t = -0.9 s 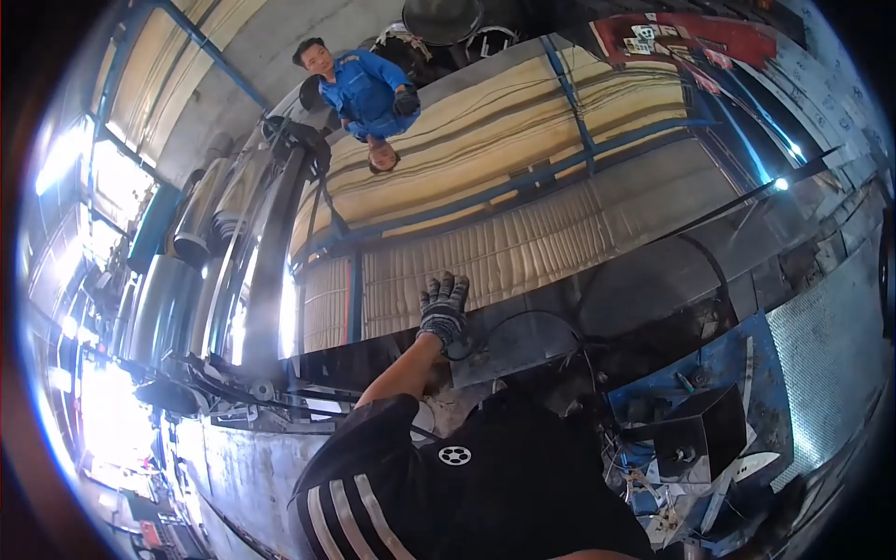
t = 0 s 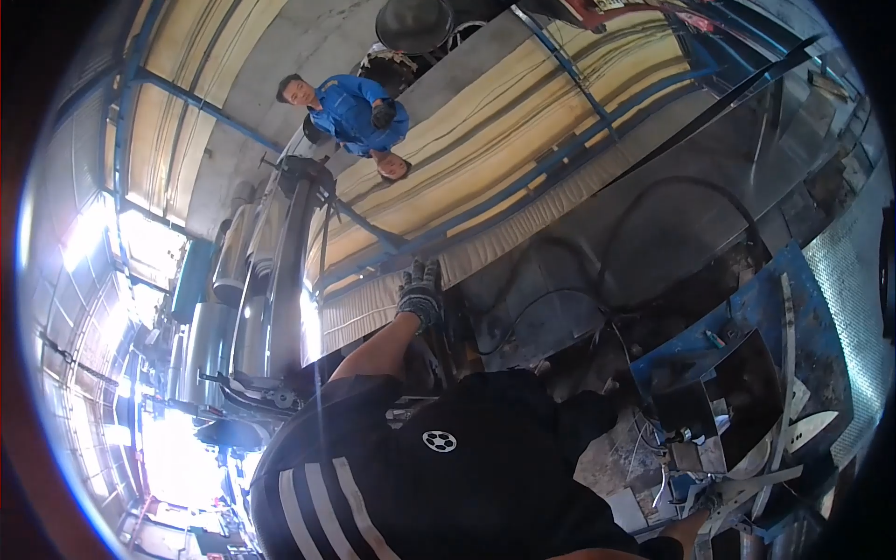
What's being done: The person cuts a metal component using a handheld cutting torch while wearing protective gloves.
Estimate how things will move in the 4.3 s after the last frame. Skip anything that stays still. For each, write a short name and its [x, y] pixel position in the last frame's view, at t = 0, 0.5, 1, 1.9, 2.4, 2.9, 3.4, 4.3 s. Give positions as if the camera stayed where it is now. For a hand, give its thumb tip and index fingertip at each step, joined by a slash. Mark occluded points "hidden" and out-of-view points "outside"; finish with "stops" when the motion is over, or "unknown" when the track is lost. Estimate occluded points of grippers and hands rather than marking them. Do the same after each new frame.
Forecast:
large mirror-finish metal sheet: [476, 175] [498, 206] [508, 224] [500, 239] [495, 231] [500, 234] [505, 225] [505, 221]
left hand: [439, 291]/[432, 259] [497, 327]/[478, 289] [530, 346]/[513, 304] [571, 354]/[550, 311] [585, 356]/[555, 315] [580, 354]/[550, 315] [549, 353]/[522, 310] [469, 352]/[493, 342]
right hand: [721, 479]/[729, 479] [681, 480]/[688, 477] [691, 266]/[708, 245] [662, 246]/[687, 221] unknown

